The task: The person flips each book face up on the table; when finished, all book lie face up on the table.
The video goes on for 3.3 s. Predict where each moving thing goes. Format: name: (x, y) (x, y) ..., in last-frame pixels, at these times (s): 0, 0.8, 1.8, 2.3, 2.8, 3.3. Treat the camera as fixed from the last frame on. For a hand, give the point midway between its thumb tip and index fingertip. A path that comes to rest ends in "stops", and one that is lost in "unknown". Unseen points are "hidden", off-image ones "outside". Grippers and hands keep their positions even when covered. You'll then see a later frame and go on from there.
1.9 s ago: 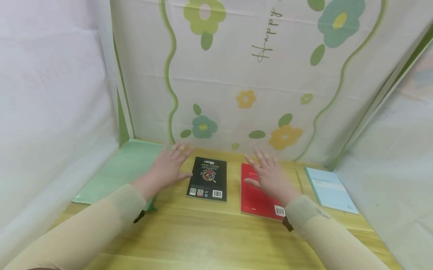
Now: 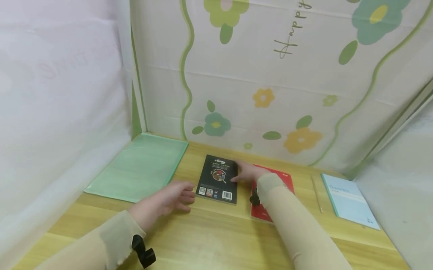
left hand: (192, 189) (191, 188) (200, 192) (200, 192) (200, 194) (199, 184)
right hand: (232, 170) (232, 170) (233, 171) (232, 162) (238, 158) (242, 155)

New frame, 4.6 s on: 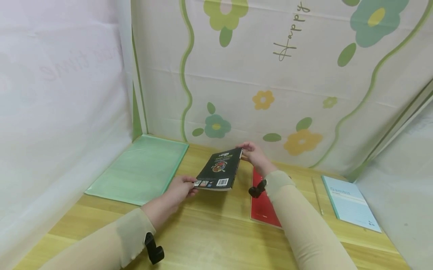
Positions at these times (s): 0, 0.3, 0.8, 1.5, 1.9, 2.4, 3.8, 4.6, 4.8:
black book with cartoon cover: (219, 169) (220, 170) (222, 169) (222, 172) (222, 170) (223, 171) (220, 180) (220, 184) (219, 184)
left hand: (194, 185) (196, 188) (198, 189) (204, 193) (205, 192) (206, 193) (212, 208) (218, 215) (217, 216)
right hand: (240, 150) (240, 149) (239, 147) (241, 145) (240, 145) (241, 145) (231, 148) (224, 150) (223, 151)

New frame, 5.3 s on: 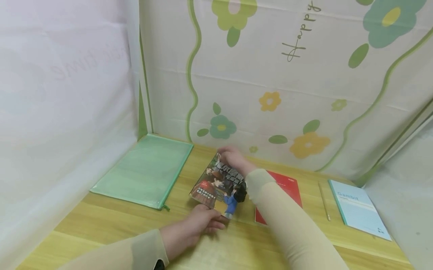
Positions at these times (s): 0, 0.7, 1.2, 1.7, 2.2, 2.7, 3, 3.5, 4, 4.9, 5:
left hand: (221, 217) (220, 213) (227, 214) (226, 218) (238, 228) (252, 226) (258, 225) (258, 221) (259, 217) (261, 224) (260, 224)
right hand: (220, 155) (213, 159) (211, 160) (213, 161) (238, 159) (285, 171) (293, 178) (293, 185) stops

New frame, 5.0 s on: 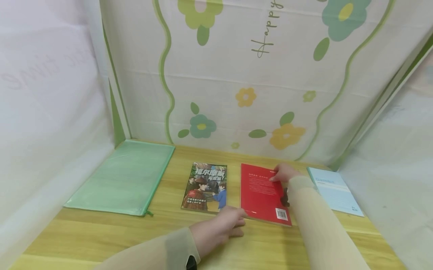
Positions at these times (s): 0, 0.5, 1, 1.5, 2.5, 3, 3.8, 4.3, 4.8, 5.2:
right hand: (273, 178) (273, 178) (273, 178) (273, 179) (273, 178) (275, 176) (280, 172) (282, 169) (283, 166) (284, 161)

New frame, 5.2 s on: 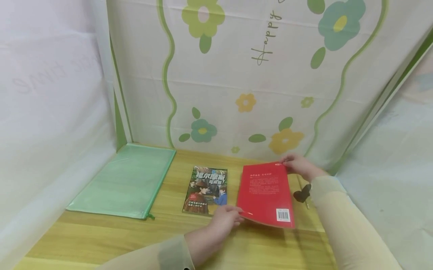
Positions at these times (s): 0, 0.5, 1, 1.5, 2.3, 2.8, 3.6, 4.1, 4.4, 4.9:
red book: (265, 194) (265, 192) (263, 190) (264, 187) (263, 183) (261, 185) (258, 179) stops
left hand: (242, 216) (241, 213) (239, 211) (239, 206) (238, 203) (238, 203) (238, 201) (238, 201) (239, 203) (239, 206)
right hand: (283, 165) (282, 163) (283, 162) (283, 159) (283, 155) (282, 156) (285, 152) stops

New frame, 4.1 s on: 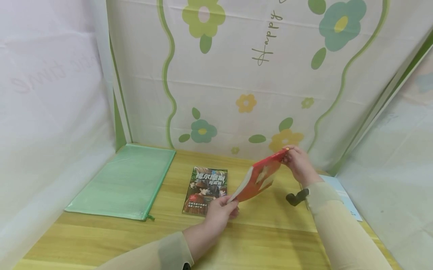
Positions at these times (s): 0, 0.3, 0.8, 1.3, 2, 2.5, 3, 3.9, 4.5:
red book: (258, 178) (258, 176) (257, 177) (255, 183) (257, 189) (260, 193) (261, 196) (262, 197) (260, 200)
left hand: (238, 202) (239, 204) (240, 207) (246, 213) (257, 225) (265, 233) (275, 238) (282, 238) (287, 240)
right hand: (285, 151) (284, 151) (283, 150) (279, 150) (274, 151) (274, 153) (269, 154) (254, 158) (243, 166)

